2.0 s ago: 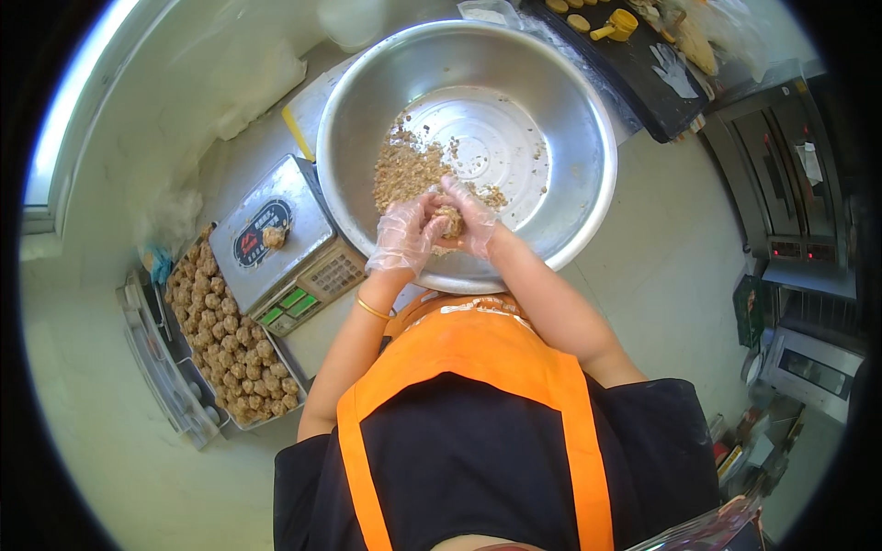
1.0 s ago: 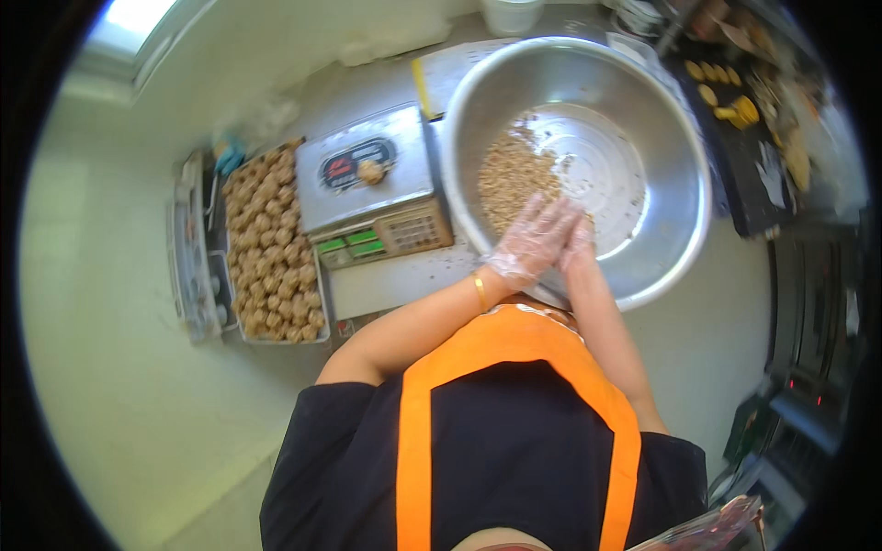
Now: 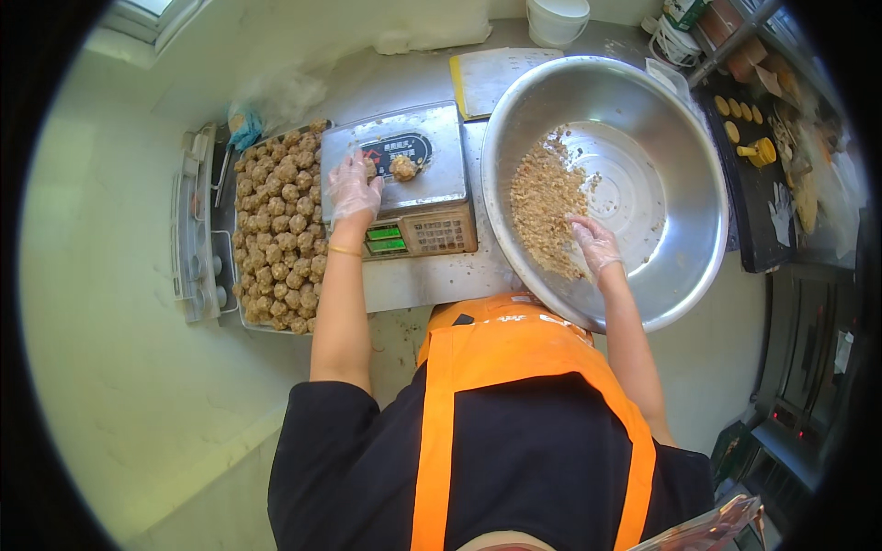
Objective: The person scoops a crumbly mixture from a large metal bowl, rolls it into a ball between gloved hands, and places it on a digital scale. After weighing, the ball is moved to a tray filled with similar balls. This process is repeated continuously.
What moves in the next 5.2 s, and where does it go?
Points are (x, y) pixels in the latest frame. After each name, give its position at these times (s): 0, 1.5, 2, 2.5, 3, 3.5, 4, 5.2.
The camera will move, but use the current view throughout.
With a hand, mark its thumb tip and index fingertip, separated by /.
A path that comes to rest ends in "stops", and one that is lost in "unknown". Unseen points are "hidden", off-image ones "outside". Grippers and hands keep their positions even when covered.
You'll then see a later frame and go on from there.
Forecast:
brown crumbly mixture ball: (402, 167) (568, 229) (573, 234) hidden hidden hidden (456, 208) hidden
brown crumbly mixture ball: (367, 167) (363, 171) (363, 171) (363, 171) (363, 171) (363, 171) (363, 171) (250, 257)
left hand: (376, 181)/(357, 149) (561, 211)/(566, 210) (575, 226)/(576, 217) (584, 258)/(601, 226) (585, 251)/(589, 210) (586, 246)/(592, 214) (432, 187)/(441, 179) (256, 249)/(257, 259)
right hand: (573, 228)/(568, 222) (585, 205)/(573, 212) (592, 204)/(577, 216) (598, 214)/(578, 209) (609, 206)/(570, 208) (594, 209)/(573, 206) (579, 221)/(596, 209) (579, 214)/(572, 218)

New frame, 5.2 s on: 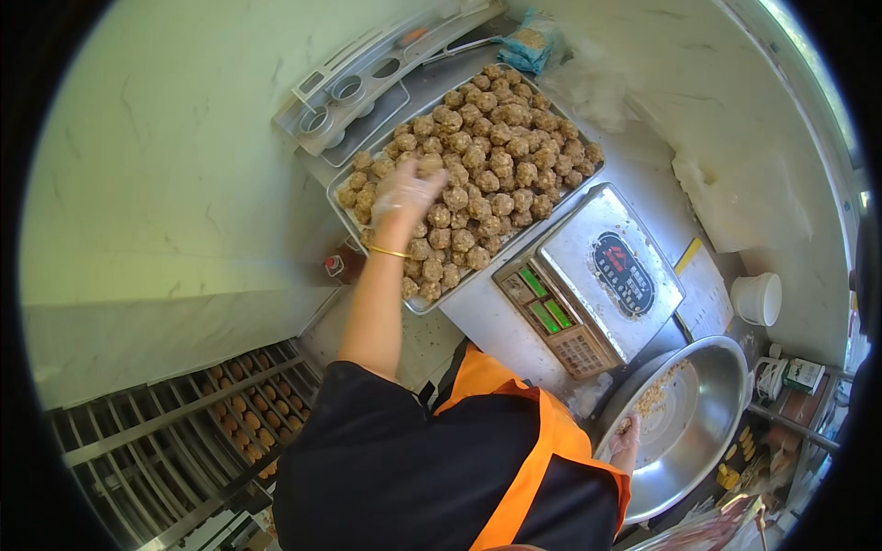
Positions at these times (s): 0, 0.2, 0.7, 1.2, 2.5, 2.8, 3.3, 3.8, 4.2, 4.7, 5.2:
brown crumbly mixture ball: hidden hidden hidden (357, 222) hidden hidden (643, 449) (672, 435) (673, 417) (675, 433) (671, 439)
left hand: (448, 174)/(426, 172) (411, 176)/(381, 168) (351, 213)/(349, 213) (357, 222)/(345, 216) (617, 442)/(643, 441) (625, 447)/(651, 446) (624, 437)/(653, 431) (652, 419)/(667, 409) (660, 403)/(663, 390) (667, 411)/(667, 401) (661, 420)/(665, 408)
right hand: (630, 409)/(623, 403) (636, 406)/(628, 402) (647, 410)/(636, 405) (644, 406)/(636, 398) (641, 419)/(632, 402) (650, 423)/(640, 401) (651, 419)/(640, 402) (673, 413)/(651, 392) (586, 402)/(593, 393) (629, 428)/(628, 418) (658, 451)/(654, 435)

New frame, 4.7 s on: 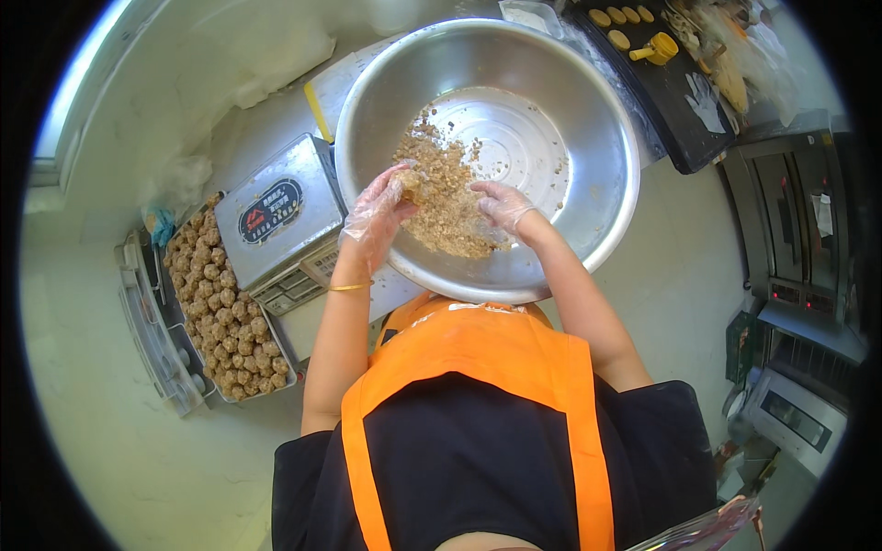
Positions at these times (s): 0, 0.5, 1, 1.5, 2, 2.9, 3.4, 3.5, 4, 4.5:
brown crumbly mixture ball: (407, 183) (424, 185) (483, 211) (493, 214) (394, 213) (263, 220) stops
left hand: (400, 180)/(409, 167) (423, 183)/(425, 167) (482, 225)/(487, 185) (489, 226)/(490, 181) (474, 227)/(479, 197) (277, 219)/(250, 210) (326, 196)/(305, 171) (362, 187)/(348, 160) (367, 192)/(362, 169) (380, 186)/(373, 170)
right hand: (476, 203)/(470, 198) (503, 176)/(478, 178) (481, 173)/(460, 172) (493, 171)/(464, 177) (478, 173)/(457, 185) (429, 202)/(429, 194) (430, 194)/(410, 174) (423, 176)/(416, 158) (421, 211)/(407, 183) (413, 160)/(423, 159)

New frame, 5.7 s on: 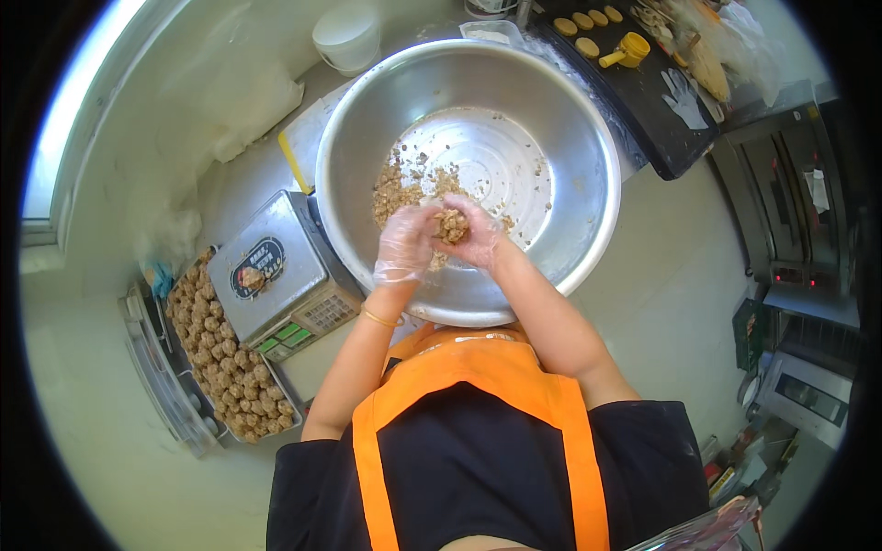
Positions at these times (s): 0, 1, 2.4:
clump of crumbly mixture: (449, 226) (444, 229) (466, 234)
left hand: (428, 223)/(431, 207) (445, 254)/(430, 202) (456, 252)/(449, 218)
right hand: (446, 196)/(437, 204) (454, 191)/(419, 211) (463, 197)/(442, 215)

